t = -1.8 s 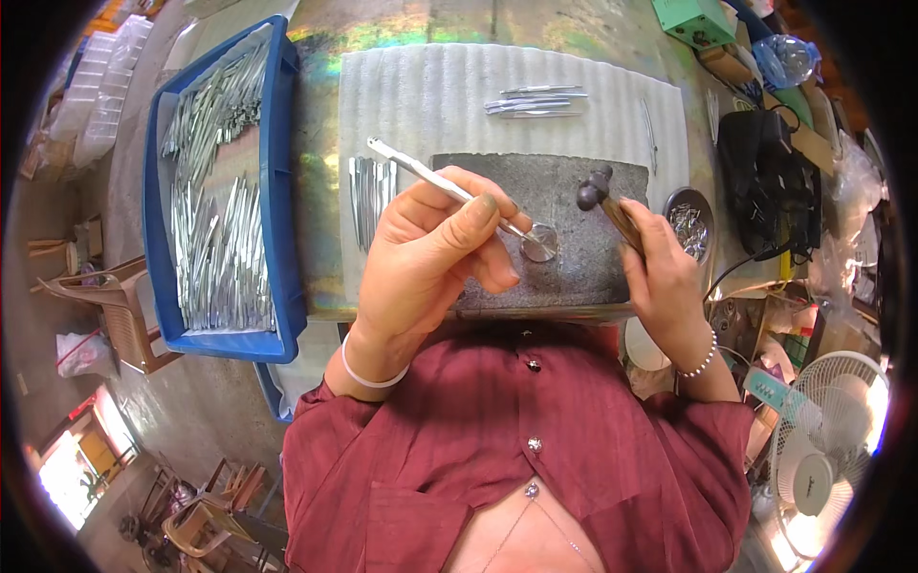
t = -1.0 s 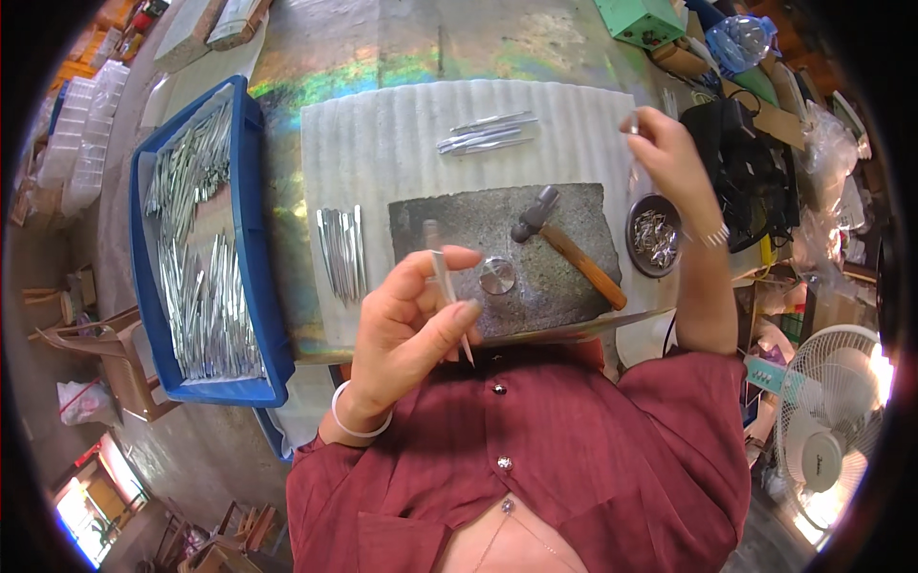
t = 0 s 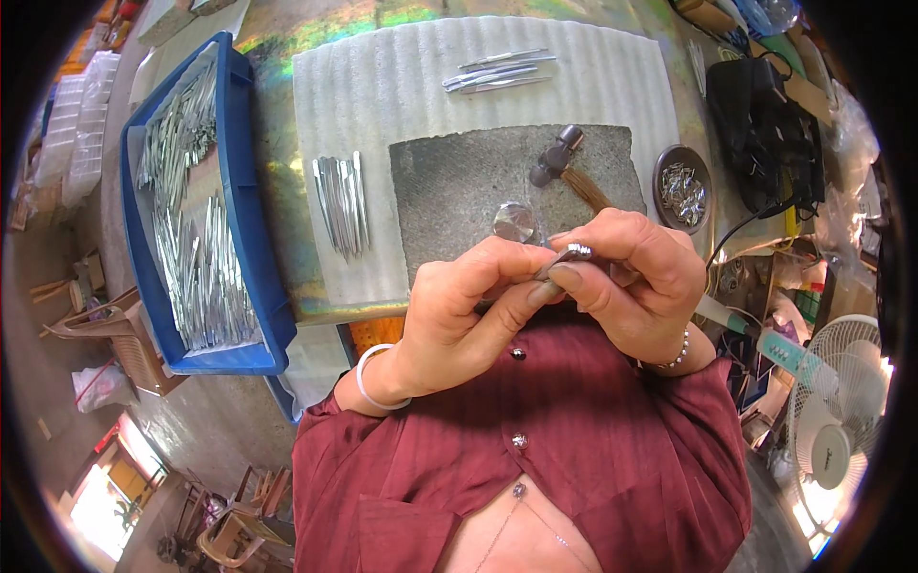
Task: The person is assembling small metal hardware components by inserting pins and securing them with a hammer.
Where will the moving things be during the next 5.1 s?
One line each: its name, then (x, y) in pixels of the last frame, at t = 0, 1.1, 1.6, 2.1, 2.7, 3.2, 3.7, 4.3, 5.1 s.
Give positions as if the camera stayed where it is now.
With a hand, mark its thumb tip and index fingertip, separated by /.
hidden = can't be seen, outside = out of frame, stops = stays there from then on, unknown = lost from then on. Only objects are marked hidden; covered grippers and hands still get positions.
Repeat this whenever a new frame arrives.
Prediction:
slim silver metal compass leg: (542, 274) (557, 321) (588, 297) (593, 278) (560, 306) (570, 296) (567, 296) (559, 293) (575, 269)
slim silver compass leg with knob: (569, 258) (560, 325) (593, 300) (598, 281) (565, 309) (576, 299) (574, 299) (568, 295) (585, 273)
left hand: (546, 292)/(551, 260) (581, 280)/(564, 287) (621, 264)/(591, 270) (624, 257)/(597, 260) (588, 275)/(556, 286) (599, 271)/(573, 275) (600, 270)/(568, 277) (589, 265)/(559, 271) (608, 242)/(575, 250)
right hand: (555, 274)/(566, 246) (578, 226)/(583, 249) (632, 210)/(620, 226) (641, 199)/(626, 213) (594, 222)/(589, 242) (612, 218)/(602, 230) (605, 212)/(596, 227) (596, 207)/(578, 220) (613, 192)/(602, 205)

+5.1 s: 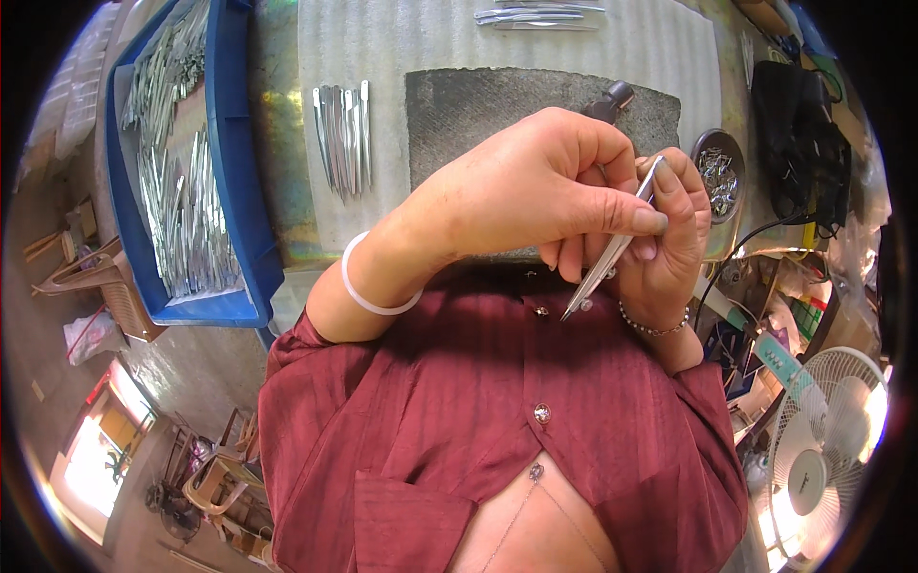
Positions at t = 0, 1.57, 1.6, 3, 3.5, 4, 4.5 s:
slim silver metal compass leg: (615, 244) (612, 261) (614, 262) (525, 182) (549, 247) (541, 247) (545, 226)
slim silver compass leg with knob: (621, 248) (608, 260) (608, 261) (678, 58) stops
left hand: (661, 222)/(620, 222) (657, 239)/(618, 237) (657, 239)/(619, 238) (488, 166)/(488, 160) (536, 289)/(528, 276) (541, 280)/(547, 270) (547, 258)/(561, 241)
right hand: (669, 165)/(654, 176) (667, 182)/(655, 196) (668, 182)/(656, 198) (591, 225)/(581, 163) (554, 242)/(541, 234) (543, 204)/(542, 212) (543, 178)/(540, 188)

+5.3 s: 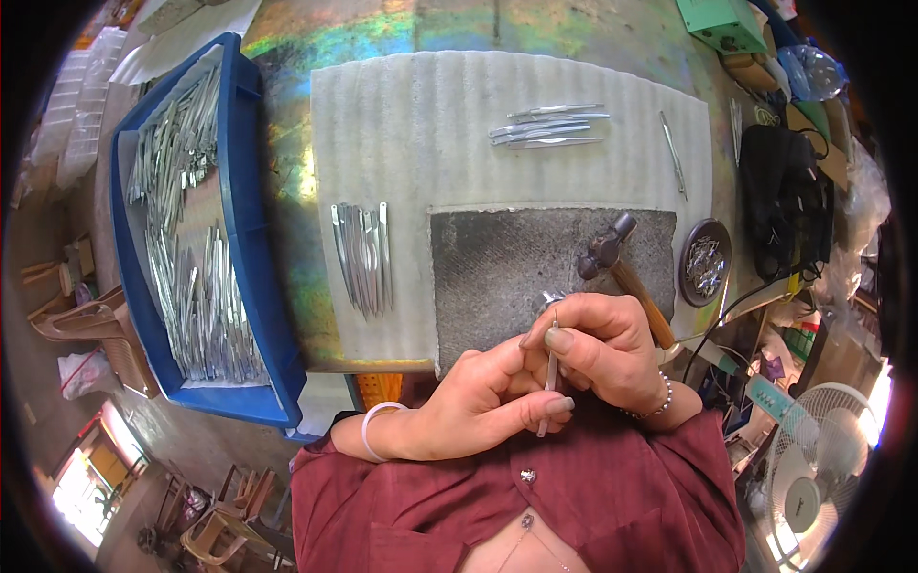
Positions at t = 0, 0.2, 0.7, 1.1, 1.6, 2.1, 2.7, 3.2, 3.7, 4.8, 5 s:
ball-peen hammer with wooden handle: (622, 274) (622, 274) (622, 274) (622, 274) (622, 274) (622, 274) (622, 274) (622, 274) (621, 274) (727, 289) (721, 291)
slim silver metal compass leg: (551, 375) (554, 362) (556, 356) (554, 365) (553, 374) (551, 371) (537, 372) (349, 327) hidden hidden hidden
slim silver metal compass leg: hidden hidden hidden hidden hidden hidden hidden hidden hidden (357, 276) (304, 312)
left hand: (558, 401)/(564, 371) (558, 390)/(559, 380) (559, 380)/(559, 371) (558, 388)/(564, 376) (564, 418)/(536, 390) (551, 400)/(556, 382) (526, 398)/(542, 381) (353, 320)/(353, 294) (412, 222)/(393, 203) (311, 283)/(295, 265) (273, 308)/(266, 293)
right hand: (554, 338)/(536, 344) (556, 317)/(535, 319) (554, 324)/(543, 318) (551, 330)/(542, 326) (572, 329)/(545, 332) (552, 340)/(547, 336) (542, 338)/(540, 336) (566, 350)/(562, 314) (632, 300)/(642, 260) (709, 290)/(716, 269) (702, 294)/(707, 271)

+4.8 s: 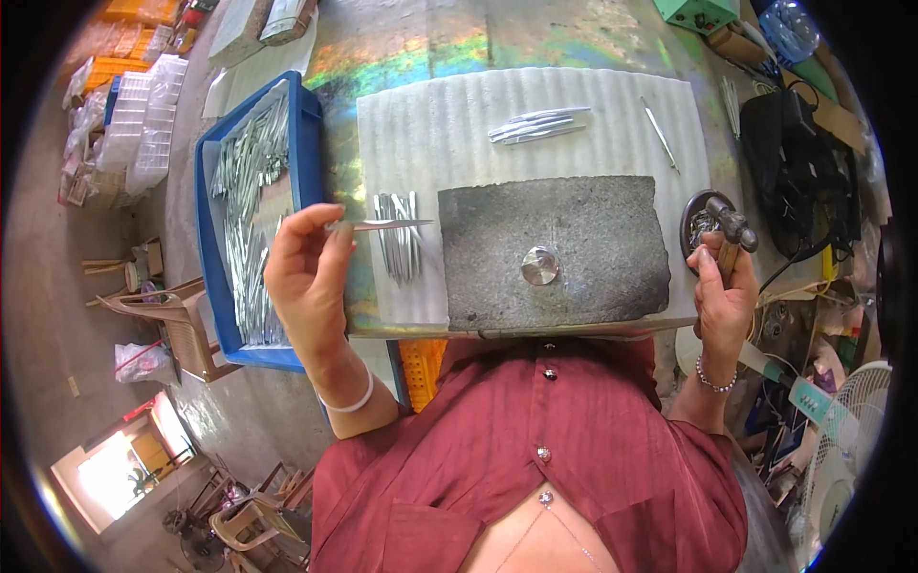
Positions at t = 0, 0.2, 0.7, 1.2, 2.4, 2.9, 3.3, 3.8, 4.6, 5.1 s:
ball-peen hammer with wooden handle: (729, 251) (719, 250) (709, 251) (735, 230) (745, 233) (658, 252) (610, 276) (600, 279) (591, 255) (603, 260)
slim silver metal compass leg: (376, 225) (337, 244) hidden hidden (433, 277) (490, 262) (497, 261) (484, 274) (472, 259) (486, 269)
tiny metal pin: hidden hidden hidden hidden hidden hidden (555, 308) (552, 304) (537, 278) (540, 276)
left hand: (344, 227)/(334, 215) (316, 239)/(312, 229) (429, 249)/(429, 242) (389, 273)/(371, 223) (471, 291)/(466, 248) (494, 273)/(526, 268) (506, 277)/(529, 273) (521, 296)/(535, 283) (512, 274)/(517, 265) (526, 274)/(529, 269)
right hand: (708, 252)/(712, 231) (699, 255)/(700, 231) (692, 265)/(696, 234) (723, 234)/(728, 221) (725, 235)/(723, 233) (619, 294)/(620, 273) (565, 313)/(564, 300) (567, 309)/(564, 296) (574, 277)/(580, 245) (592, 278)/(587, 239)

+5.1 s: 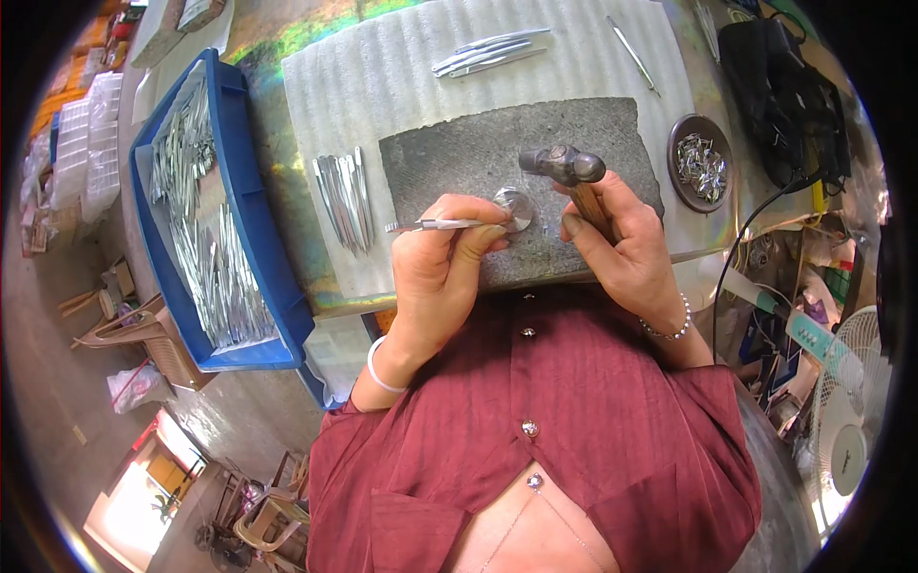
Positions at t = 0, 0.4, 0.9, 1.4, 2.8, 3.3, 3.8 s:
ball-peen hammer with wooden handle: (585, 198) (584, 199) (622, 244) (541, 322) (558, 267) (547, 277) (650, 258)
slim silver metal compass leg: (448, 223) (450, 225) (540, 254) (541, 245) hidden hidden (539, 247)
left hand: (497, 223)/(499, 216) (496, 222)/(499, 216) (509, 250)/(521, 224) (537, 257)/(524, 230) (521, 242)/(519, 232) (520, 246)/(531, 227) (515, 239)/(525, 228)
right hand: (574, 219)/(565, 174) (569, 222)/(566, 185) (580, 275)/(573, 202) (532, 298)/(537, 283) (551, 288)/(535, 263) (549, 279)/(538, 263) (653, 308)/(651, 230)

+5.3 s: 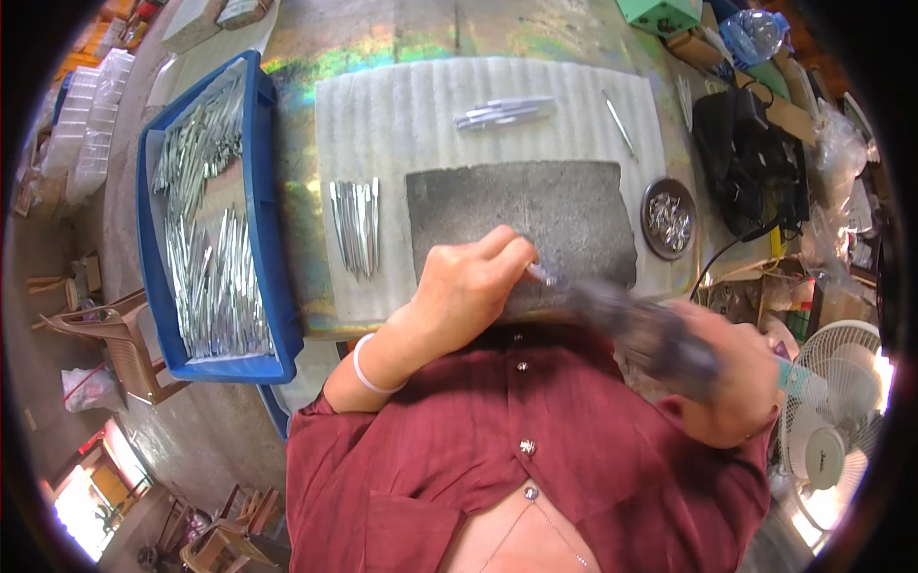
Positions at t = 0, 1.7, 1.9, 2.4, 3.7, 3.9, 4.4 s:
ball-peen hammer with wooden handle: (663, 344) (575, 206) stops
slim silver compass leg with knob: hidden (653, 191) (579, 274) (561, 261) (537, 312) (531, 313) (528, 316)
slim silver metal compass leg: (536, 271) (502, 250) (541, 249) (537, 279) (531, 320) stops
tiny metal pin: hidden (498, 323) hidden hidden hidden (516, 377) (520, 373)
left hand: (526, 277)/(523, 269) (511, 251)/(526, 230) (536, 272)/(548, 247) (540, 293)/(539, 273) (549, 298)/(533, 305) (551, 286)/(537, 296) (554, 275)/(536, 287)
right hand: (655, 366)/(653, 322) (655, 177)/(647, 171) (589, 260)/(581, 252) (551, 282)/(560, 257) (554, 265)/(566, 275) (551, 244)/(561, 261) (548, 233)/(563, 253)

